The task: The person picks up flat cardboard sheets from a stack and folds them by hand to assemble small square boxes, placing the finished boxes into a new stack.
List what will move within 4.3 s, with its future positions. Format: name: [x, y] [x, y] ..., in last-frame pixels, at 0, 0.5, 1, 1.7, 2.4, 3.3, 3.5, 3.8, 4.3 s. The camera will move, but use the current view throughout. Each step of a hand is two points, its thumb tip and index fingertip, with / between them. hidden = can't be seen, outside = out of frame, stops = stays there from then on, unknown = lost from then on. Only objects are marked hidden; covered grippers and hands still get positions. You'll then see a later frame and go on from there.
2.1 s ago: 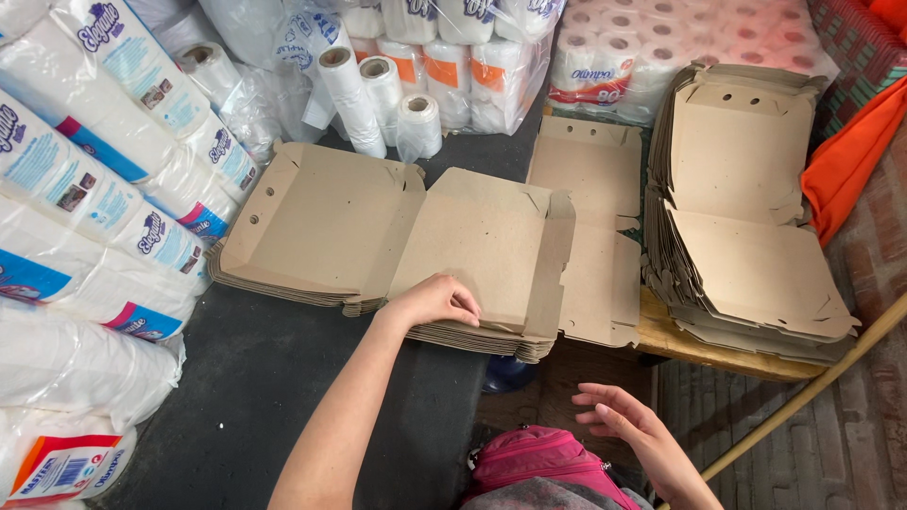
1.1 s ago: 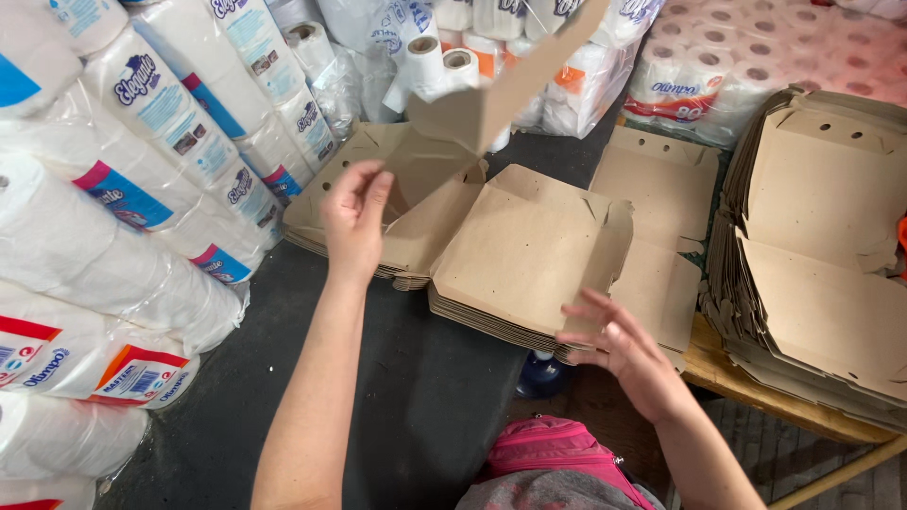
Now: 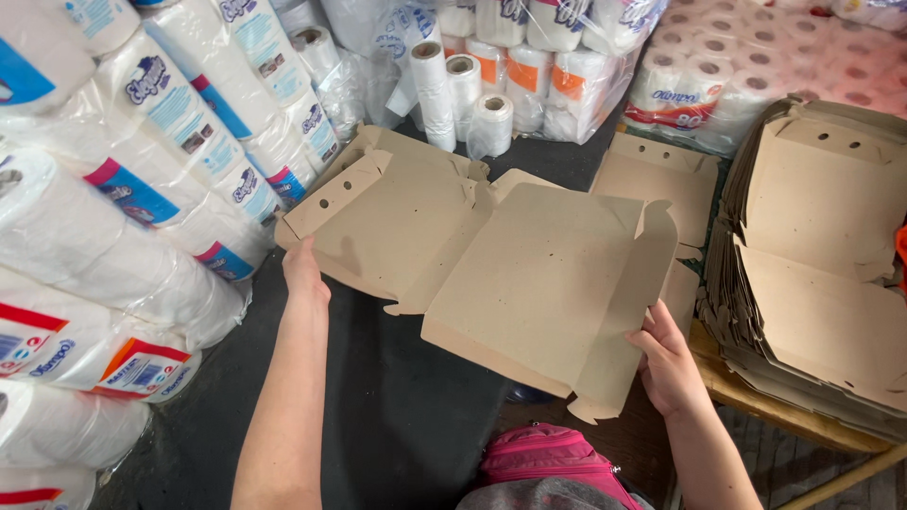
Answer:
brown cardboard folding box: [475, 262] [389, 318] [270, 433] [198, 440] [210, 392] [198, 396] [210, 396] [210, 391] [208, 388]
left hand: [317, 221]/[300, 232] [199, 485]/[197, 453] outside outside [323, 460]/[327, 462] [329, 479]/[310, 462] outside outside outside
right hand: [627, 337]/[635, 287] [594, 244]/[585, 208] [285, 267]/[248, 249] [129, 313]/[65, 325] [403, 384]/[384, 376] [375, 400]/[372, 395] [371, 413]/[357, 395] [371, 403]/[371, 399] [373, 402]/[374, 398]

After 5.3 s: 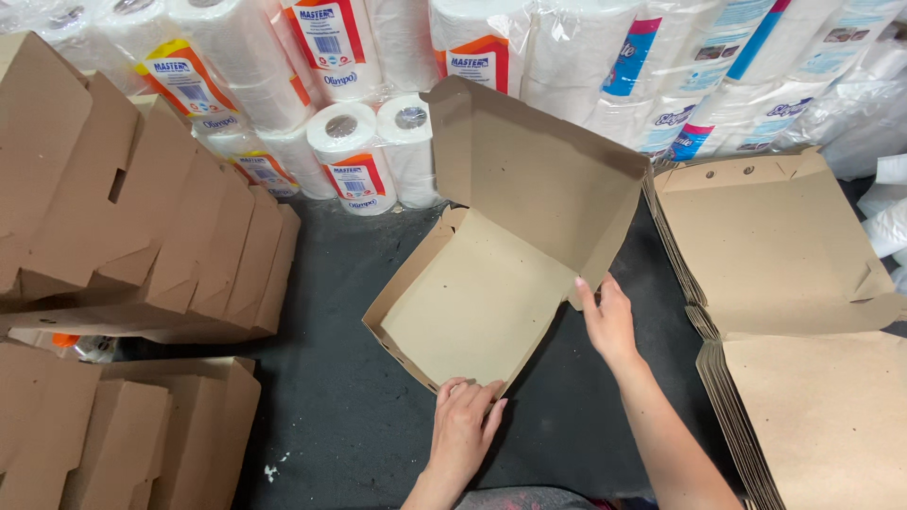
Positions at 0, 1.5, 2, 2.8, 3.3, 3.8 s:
brown cardboard folding box: [513, 248] [582, 256] [573, 254] [486, 297] [483, 296] [482, 291]
left hand: [502, 400]/[501, 380] [439, 316]/[445, 318] [447, 317]/[451, 319] [353, 365]/[352, 359] [527, 373]/[535, 364] [512, 344]/[515, 345]
right hand: [576, 286]/[586, 269] [555, 315]/[560, 317] [529, 310]/[565, 304] [657, 357]/[657, 342] [731, 355]/[683, 327] [688, 356]/[683, 353]

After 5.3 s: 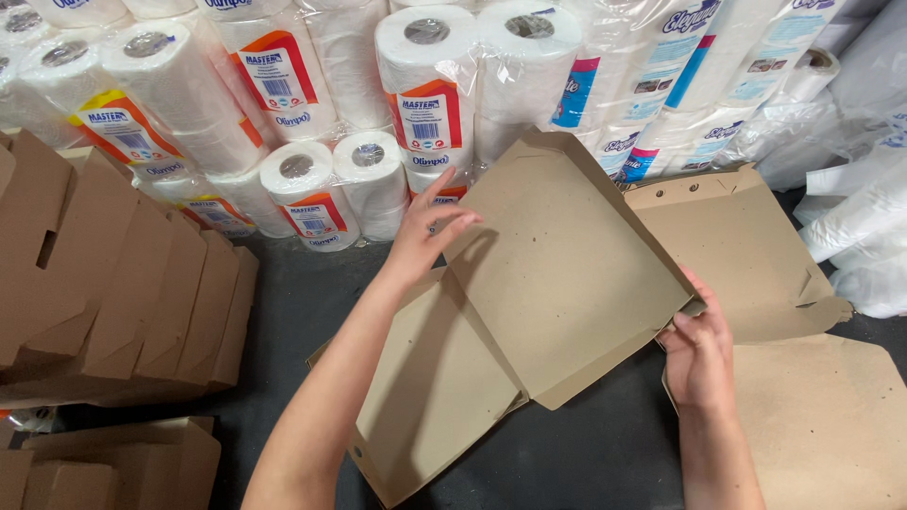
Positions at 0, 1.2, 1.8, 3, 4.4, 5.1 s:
brown cardboard folding box: [496, 326] [429, 302] [435, 290] [440, 296] [500, 302] [500, 299]
left hand: [470, 220]/[480, 221] [271, 389]/[307, 327] [370, 408]/[297, 416] [460, 356]/[454, 359] [334, 424]/[353, 396] [333, 417]/[339, 415]
right hand: [678, 317]/[682, 274] [481, 442]/[476, 392] [514, 343]/[517, 343] [515, 339]/[516, 343] [456, 444]/[441, 410] [440, 357]/[444, 357]

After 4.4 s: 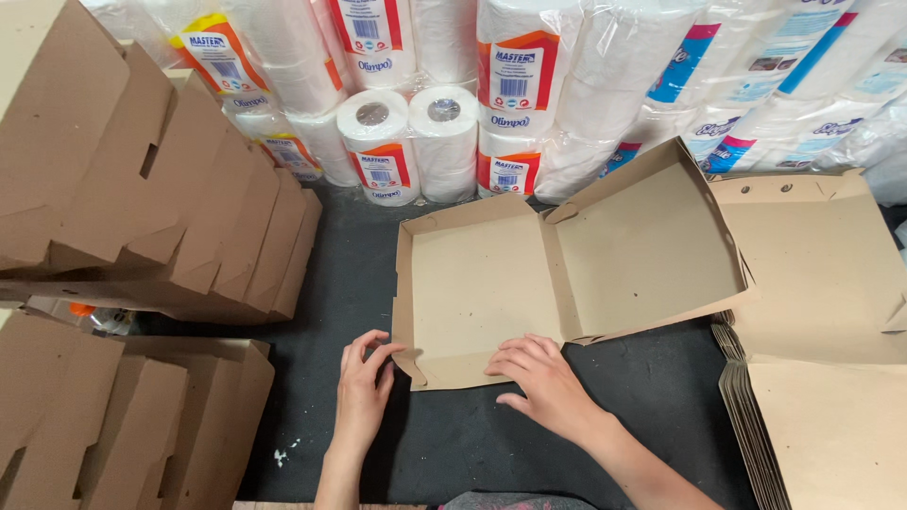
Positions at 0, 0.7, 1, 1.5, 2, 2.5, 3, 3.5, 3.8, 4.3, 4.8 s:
brown cardboard folding box: [560, 276] [558, 273] [561, 272] [562, 269] [526, 282] [528, 277] [522, 301] [524, 305] [517, 306] [498, 301] [296, 290]
left hand: [381, 368]/[402, 345] [378, 362]/[384, 361] [393, 360]/[398, 358] [416, 352]/[418, 349] [385, 326]/[347, 313] [436, 264]/[393, 203] [444, 356]/[424, 294] [429, 365]/[434, 331] [441, 368]/[428, 338] [426, 383]/[411, 346] outside/[199, 437]
right hand: [496, 407]/[486, 373] [490, 322]/[494, 323] [488, 330]/[491, 331] [489, 336]/[493, 336] [491, 360]/[492, 345] [636, 330]/[654, 313] [635, 355]/[612, 344] [602, 364]/[605, 336] [593, 365]/[595, 350] [581, 363]/[582, 336] [518, 284]/[491, 245]

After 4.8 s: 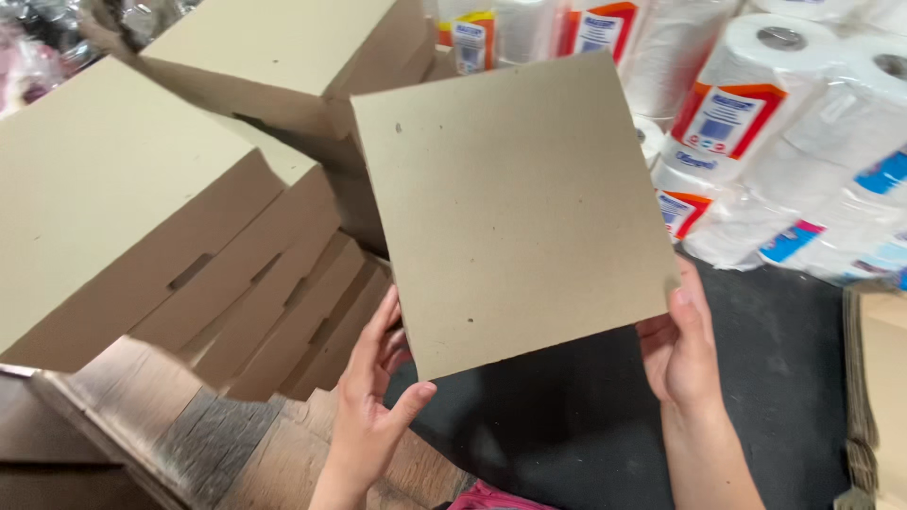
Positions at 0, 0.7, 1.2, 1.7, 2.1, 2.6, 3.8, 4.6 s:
brown cardboard folding box: [510, 213] outside [21, 204] [249, 218] stops
brown cardboard folding box: [882, 411] [882, 411] [882, 411] [882, 411] [882, 411] [882, 411] outside outside
left hand: [431, 377]/[391, 295] outside outside outside [468, 366]/[484, 350] [726, 439]/[746, 433] outside outside
right hand: [674, 287]/[650, 253] [176, 66]/[173, 30] [166, 88]/[198, 131] [262, 167]/[266, 100] [576, 333]/[569, 306] outside outside outside

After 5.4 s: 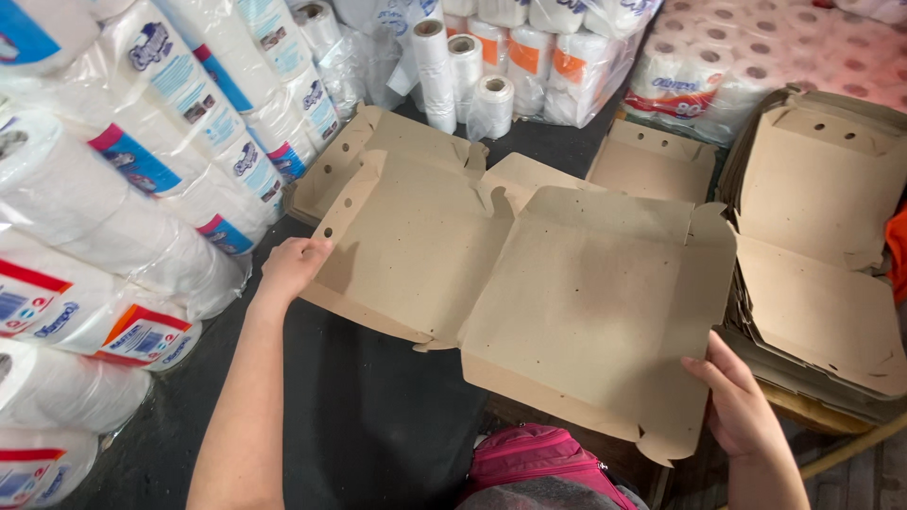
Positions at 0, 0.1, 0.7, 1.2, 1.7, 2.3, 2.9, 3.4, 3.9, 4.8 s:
brown cardboard folding box: [503, 283] [494, 274] [289, 308] [223, 406] [213, 383] [224, 375] [216, 380] [209, 379] [215, 377] [205, 379]
left hand: [325, 241]/[320, 249] [300, 262]/[303, 270] outside [336, 496]/[367, 456] [344, 509]/[313, 497] [325, 476]/[324, 472] [328, 473]/[329, 467] outside/[289, 504] outside [336, 478]/[310, 466]
right hand: [685, 364]/[671, 331] [685, 323]/[685, 293] [346, 198]/[311, 173] [122, 307]/[63, 354] [333, 324]/[309, 332] [395, 376]/[393, 375] [374, 403]/[377, 402] [359, 453]/[350, 427] [325, 492]/[326, 485] [292, 433]/[284, 416]

